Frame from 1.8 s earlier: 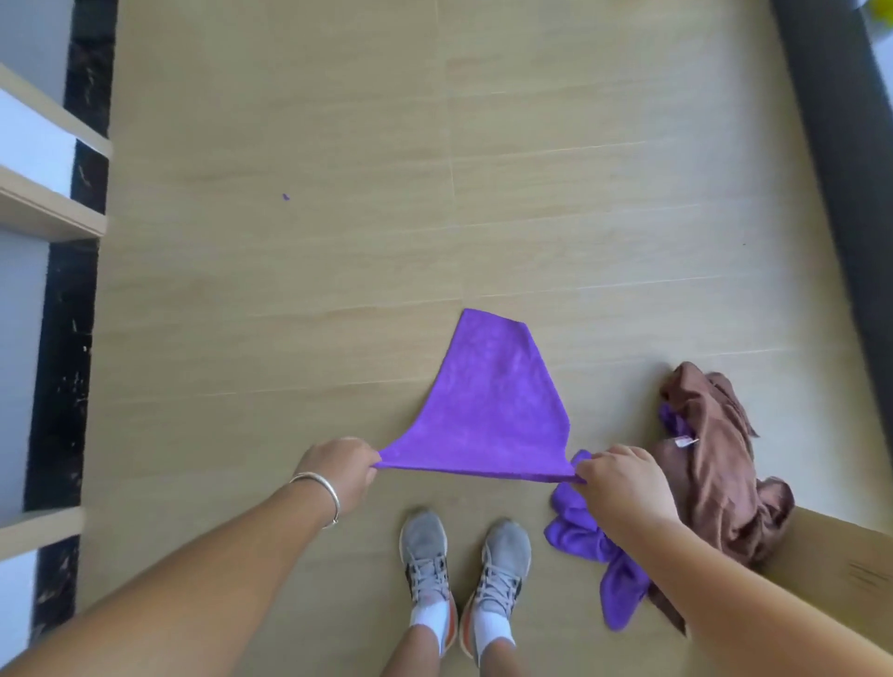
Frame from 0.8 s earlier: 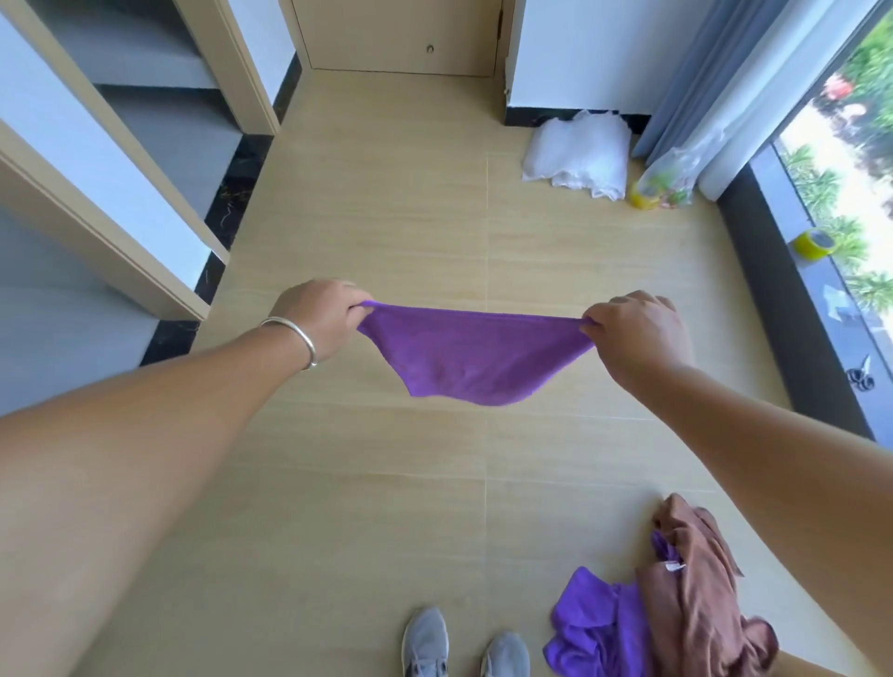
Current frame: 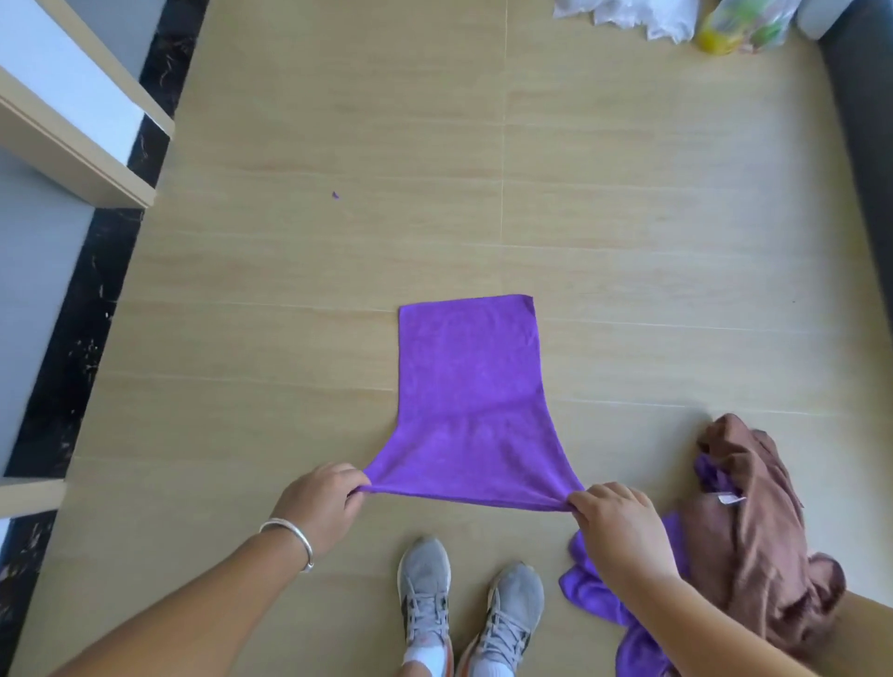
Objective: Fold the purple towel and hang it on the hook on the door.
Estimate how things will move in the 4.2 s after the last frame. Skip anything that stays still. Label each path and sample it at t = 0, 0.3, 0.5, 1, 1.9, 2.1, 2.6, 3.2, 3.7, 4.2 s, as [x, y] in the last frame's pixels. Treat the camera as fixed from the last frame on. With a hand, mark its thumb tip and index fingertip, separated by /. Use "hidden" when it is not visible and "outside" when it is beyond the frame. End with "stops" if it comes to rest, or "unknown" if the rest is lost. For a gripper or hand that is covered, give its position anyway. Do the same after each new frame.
purple towel: [470, 412] [470, 409] [469, 403] [467, 390] [470, 359] [470, 360] [482, 339] [566, 276] hidden hidden
left hand: [364, 482]/[369, 488] [392, 428]/[390, 436] [401, 363]/[400, 369] [448, 397]/[448, 371] [429, 418]/[427, 393] [414, 407]/[421, 395] [414, 356]/[423, 333] [347, 182]/[376, 171] unknown
right hand: [582, 526]/[581, 531] [559, 446]/[556, 451] [544, 372]/[544, 375] [498, 399]/[498, 376] [502, 429]/[501, 395] [513, 434]/[508, 402] [552, 381]/[552, 367] [829, 166]/[769, 180] unknown

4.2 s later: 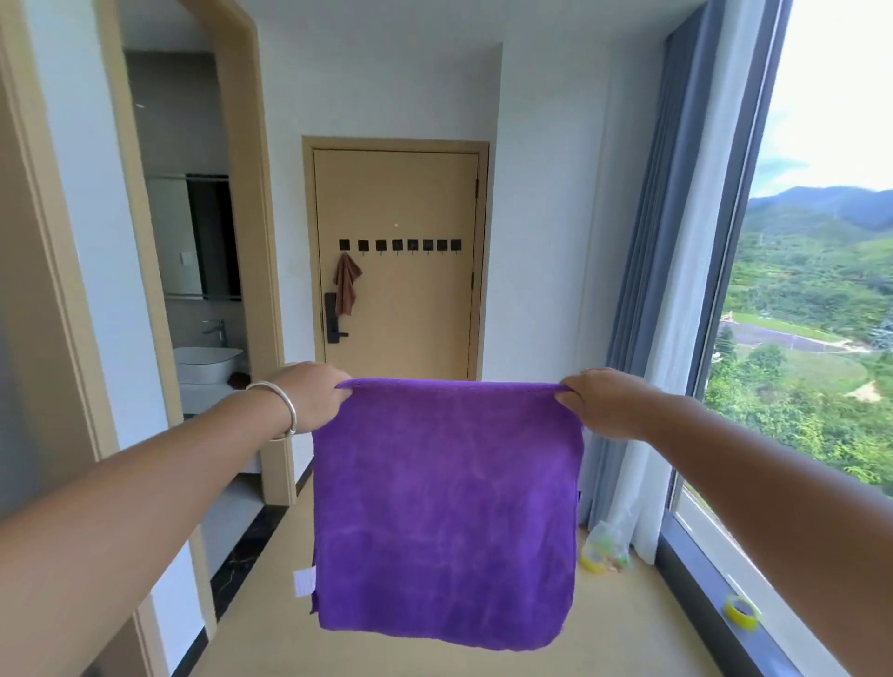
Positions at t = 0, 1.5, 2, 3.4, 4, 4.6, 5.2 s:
purple towel: [446, 510] [379, 362] [367, 349] [366, 307] [366, 299] [361, 297] [363, 284]
left hand: [347, 382]/[336, 408] [313, 302]/[303, 319] [322, 296]/[314, 309] [333, 280]/[330, 285] [337, 272]/[334, 278] [333, 273]/[330, 279] [339, 262]/[339, 264]
right hand: [560, 388]/[571, 412] [436, 297]/[442, 310] [416, 297]/[422, 304] [399, 283]/[402, 289] [396, 272]/[397, 277] [384, 270]/[385, 275] [386, 261]/[381, 264]

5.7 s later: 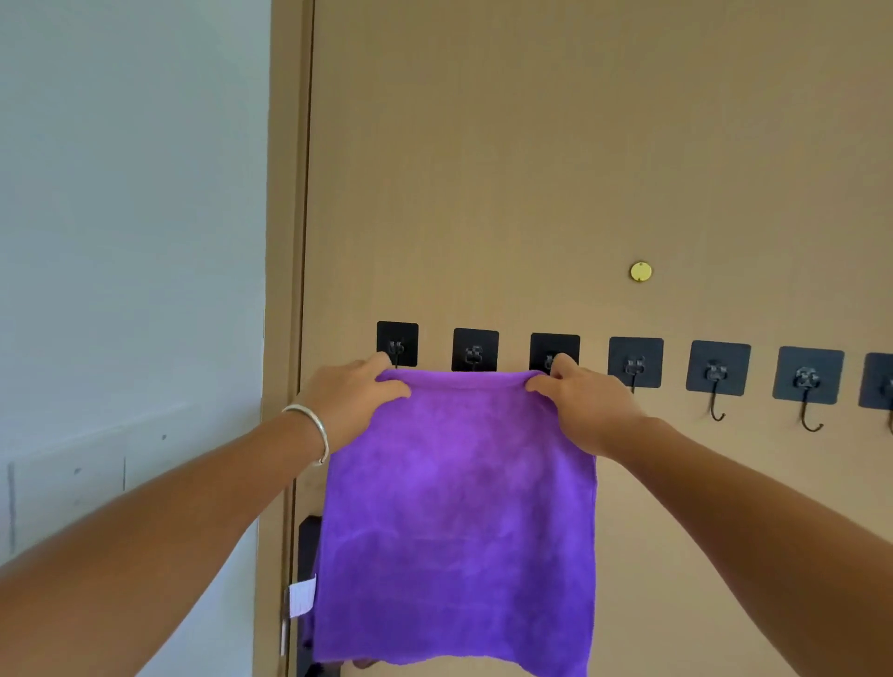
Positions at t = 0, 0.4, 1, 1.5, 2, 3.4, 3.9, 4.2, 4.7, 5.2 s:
purple towel: [460, 516] [455, 497] [460, 510] [446, 539] [453, 471] hidden hidden hidden hidden hidden
left hand: [388, 399]/[389, 396] [410, 400]/[422, 378] [403, 474]/[410, 473] [492, 435]/[503, 412] [834, 578]/[833, 522] unknown
right hand: [561, 398]/[528, 383] [521, 411]/[513, 387] [507, 494]/[496, 463] [601, 507]/[583, 473] outside unknown

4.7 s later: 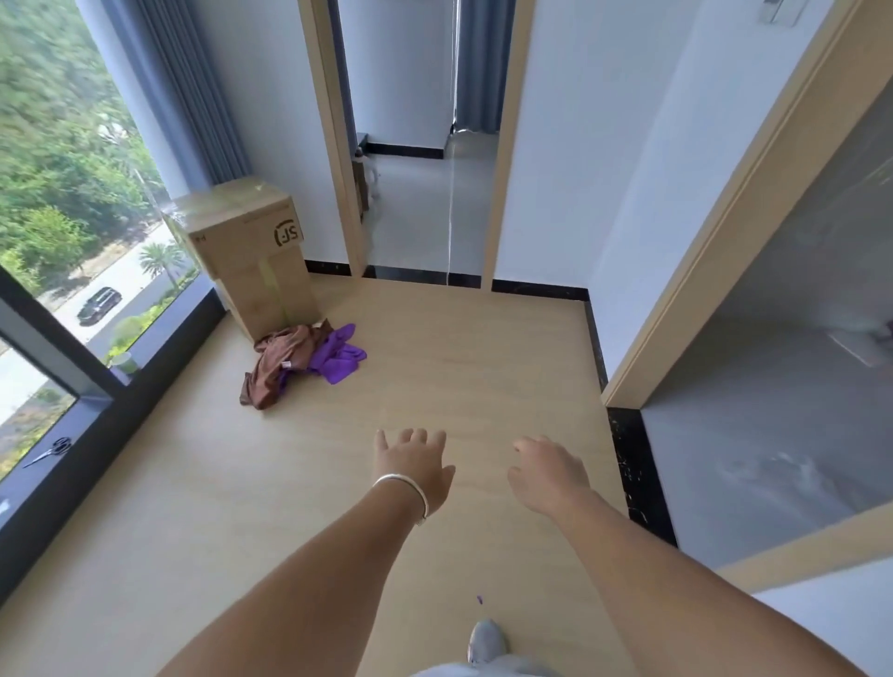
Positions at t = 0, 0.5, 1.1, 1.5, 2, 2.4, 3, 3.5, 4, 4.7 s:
left hand: [451, 460]/[439, 429] [497, 395]/[486, 379] [483, 301]/[476, 296] [482, 275]/[475, 271] [493, 220]/[483, 220] [453, 212]/[443, 215] [391, 216]/[381, 223] [378, 236]/[369, 247] [382, 283]/[375, 292] [350, 361]/[338, 364]
right hand: [520, 463]/[517, 446] [570, 406]/[564, 397] [527, 293]/[526, 292] [524, 270]/[522, 273] [533, 220]/[530, 225] [493, 200]/[487, 207] [411, 188]/[407, 195] [379, 206]/[373, 215] [379, 256]/[377, 264] [360, 339]/[356, 341]

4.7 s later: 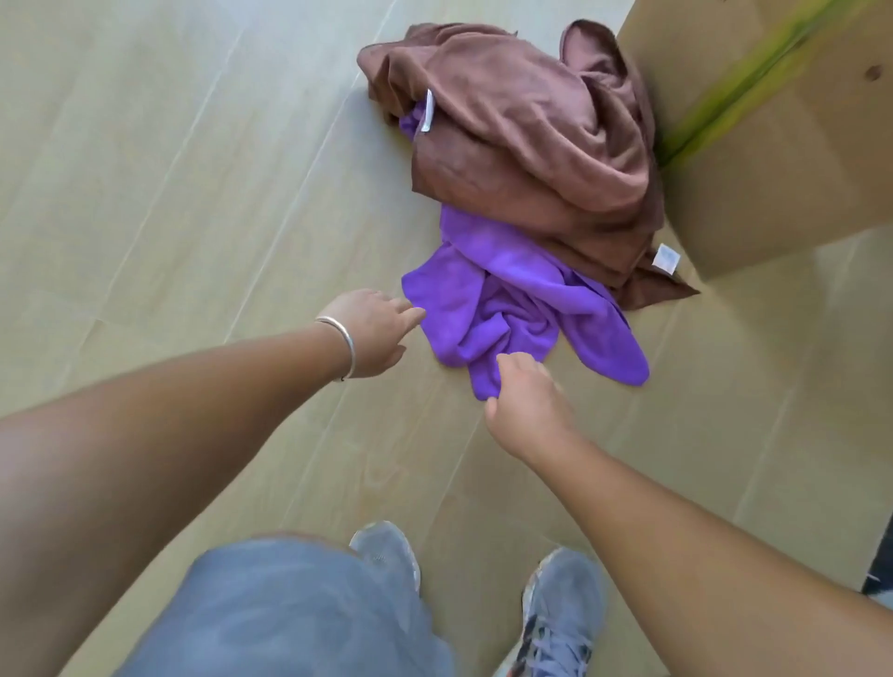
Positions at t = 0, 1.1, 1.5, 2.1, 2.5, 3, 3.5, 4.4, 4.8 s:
purple towel: [481, 318] [453, 339] outside hidden hidden outside [80, 535] [240, 431] [148, 388]
left hand: [408, 343]/[424, 304] [302, 374]/[325, 375] outside unknown
right hand: [496, 399]/[500, 381] [596, 381]/[569, 370] [467, 212]/[416, 232] unknown

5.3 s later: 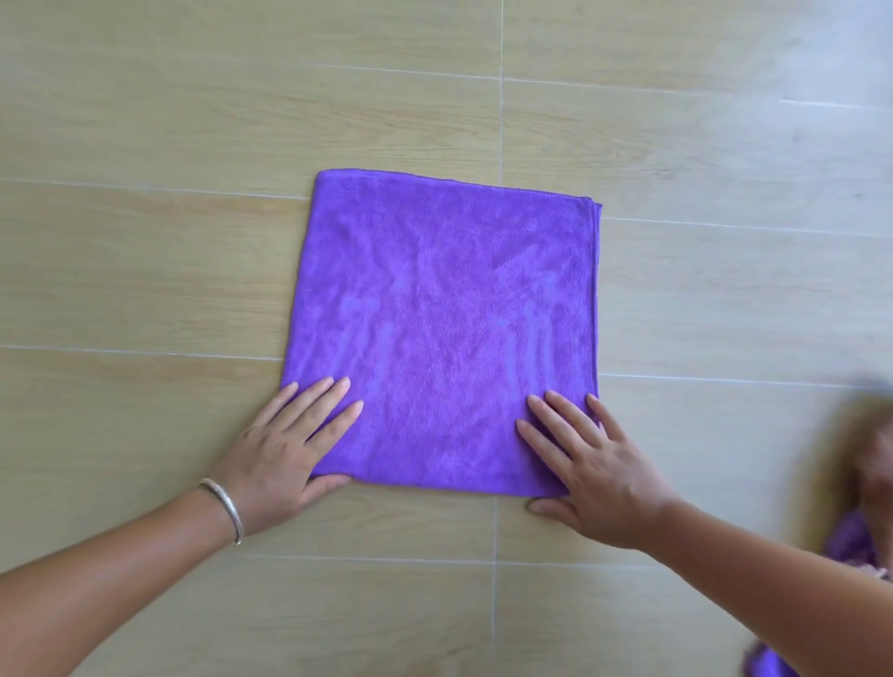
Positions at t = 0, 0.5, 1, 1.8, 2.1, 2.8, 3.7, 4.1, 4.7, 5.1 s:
purple towel: [446, 335] [452, 301] hidden hidden hidden hidden hidden hidden hidden hidden
left hand: [352, 471]/[350, 407] [230, 437]/[273, 368] unknown
right hand: [532, 503]/[529, 426] [611, 434]/[600, 390] unknown

